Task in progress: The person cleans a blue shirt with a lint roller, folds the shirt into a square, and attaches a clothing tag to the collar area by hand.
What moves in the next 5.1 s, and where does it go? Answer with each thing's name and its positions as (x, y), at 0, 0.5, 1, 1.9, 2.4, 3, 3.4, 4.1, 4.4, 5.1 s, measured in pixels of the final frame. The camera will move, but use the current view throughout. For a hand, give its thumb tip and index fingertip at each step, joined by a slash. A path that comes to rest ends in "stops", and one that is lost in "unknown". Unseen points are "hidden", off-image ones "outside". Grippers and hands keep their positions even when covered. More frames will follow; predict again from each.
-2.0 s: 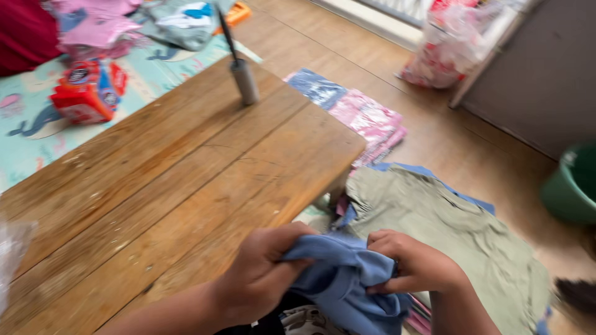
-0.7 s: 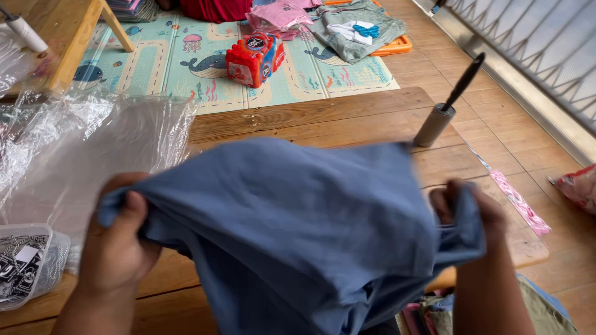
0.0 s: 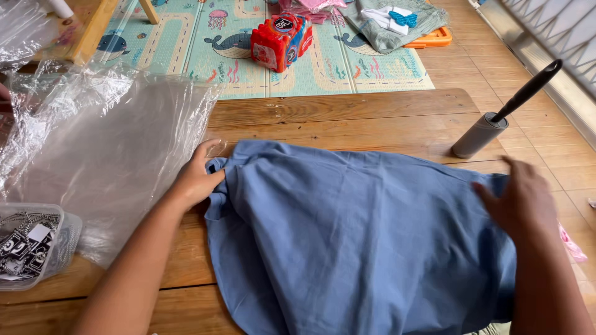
blue t-shirt: (359, 237) (359, 240) (346, 206) (358, 229) (360, 225) (347, 228) (355, 234) (356, 235) (353, 225) (358, 237)
lint roller with black handle: (488, 128) (488, 128) (488, 128) (489, 131) (414, 42) (320, 115) (281, 147) (281, 149) (340, 107) (428, 203)
left hand: (227, 170)/(220, 141) (229, 152)/(256, 162) (232, 136)/(246, 101) (280, 197)/(263, 168) (276, 173)/(253, 140) (275, 172)/(246, 141) (277, 172)/(247, 142) (277, 172)/(246, 141) (274, 171)/(245, 142) (277, 268)/(269, 193)
right hand: (476, 187)/(501, 157) (325, 177)/(331, 154) (371, 120)/(378, 96) (541, 56)/(540, 81) (421, 84)/(426, 93) (335, 133)/(336, 130) (306, 166)/(306, 162) (305, 168)/(305, 164) (352, 130)/(354, 123) (449, 238)/(449, 214)

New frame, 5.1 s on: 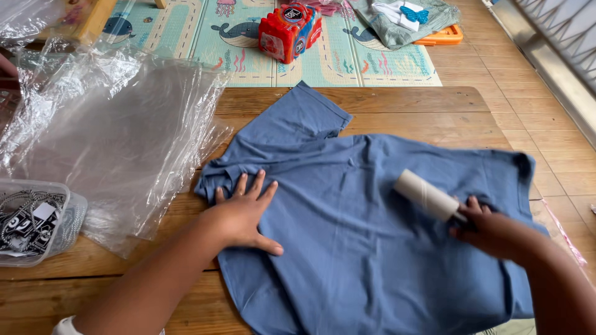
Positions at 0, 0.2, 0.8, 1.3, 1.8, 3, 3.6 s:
blue t-shirt: (363, 228) (358, 204) (347, 166) (348, 163) (346, 161) (353, 153) (357, 173)
lint roller with black handle: (431, 199) (416, 154) (398, 100) (276, 243) (285, 264) (347, 186) (541, 201)
left hand: (281, 256)/(275, 182) (268, 236)/(271, 160) (279, 193)/(271, 156) (277, 183)/(271, 153) (277, 182)/(271, 153) (282, 205)/(272, 163) (264, 295)/(281, 284)
right hand: (452, 234)/(453, 211) (433, 183)/(434, 151) (410, 127)/(420, 128) (309, 237)/(308, 237) (320, 249)/(314, 249) (383, 206)/(383, 201) (521, 241)/(527, 236)

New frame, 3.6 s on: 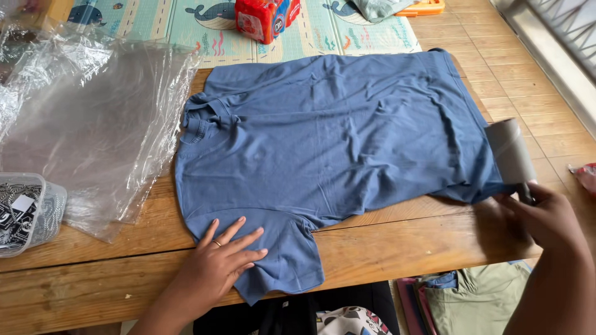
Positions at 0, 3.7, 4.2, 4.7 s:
blue t-shirt: (335, 144) (345, 161) (352, 166) (333, 174)
lint roller with black handle: (512, 158) hidden hidden (423, 123)
left hand: (251, 265)/(267, 254) (259, 300)/(270, 286) (252, 276)/(248, 228) (247, 275)/(231, 223)

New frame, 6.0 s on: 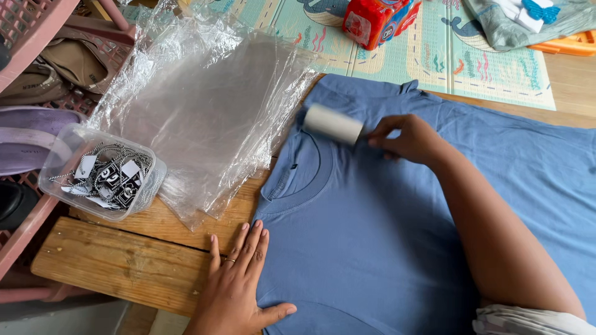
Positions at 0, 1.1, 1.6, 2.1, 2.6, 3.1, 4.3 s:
blue t-shirt: (419, 219) (442, 221) (447, 237) (444, 232) (440, 232) (444, 230) (446, 222)
lint roller with black handle: (339, 126) (375, 198) (391, 267) (387, 146) (396, 114) (431, 175) (431, 252)
left hand: (297, 308)/(266, 230) (332, 188)/(334, 157) (325, 183)/(326, 154) stops
right hand: (372, 146)/(372, 147) (426, 203)/(414, 197) (434, 236)/(418, 227) (433, 168)/(428, 162) (424, 144)/(423, 138) (484, 196)/(480, 199) (486, 235)/(469, 231)

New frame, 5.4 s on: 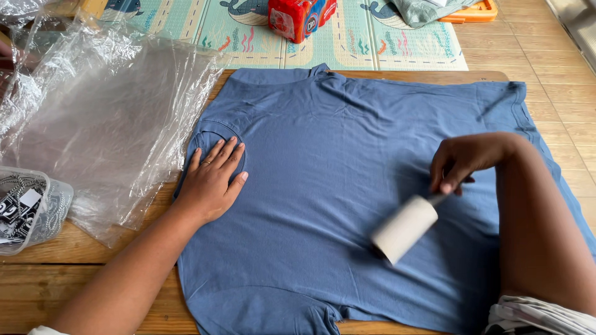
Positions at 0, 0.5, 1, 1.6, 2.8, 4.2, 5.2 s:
lint roller with black handle: (410, 225) (378, 128) (391, 94) (430, 111) (412, 152) (457, 106) (515, 242)
right hand: (441, 185)/(433, 186) (426, 140)/(422, 141) (423, 116)/(422, 116) (468, 138)/(469, 137) (466, 163)/(467, 164) (502, 130)/(514, 136) (546, 186)/(551, 188)

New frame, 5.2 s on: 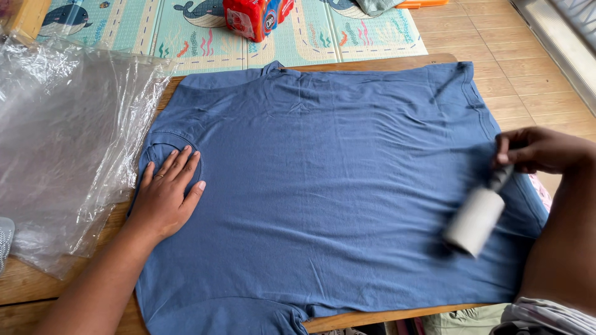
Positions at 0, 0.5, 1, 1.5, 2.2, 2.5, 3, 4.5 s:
lint roller with black handle: (478, 216) (457, 169) (442, 86) (445, 102) (475, 89) (526, 199) (471, 106) (497, 161)
left hand: (202, 185)/(197, 154) (201, 185)/(197, 154) (201, 185)/(197, 154) (201, 185)/(197, 154) (201, 185)/(197, 154) (200, 185)/(196, 154) (200, 184)/(196, 154) (199, 170)/(189, 152)
right hand: (500, 159)/(504, 160) (509, 139)/(511, 139) (503, 101)/(517, 108) (511, 108)/(524, 110) (550, 102)/(554, 111) (545, 118)/(545, 121) (553, 102)/(556, 109) (473, 85)/(479, 92)

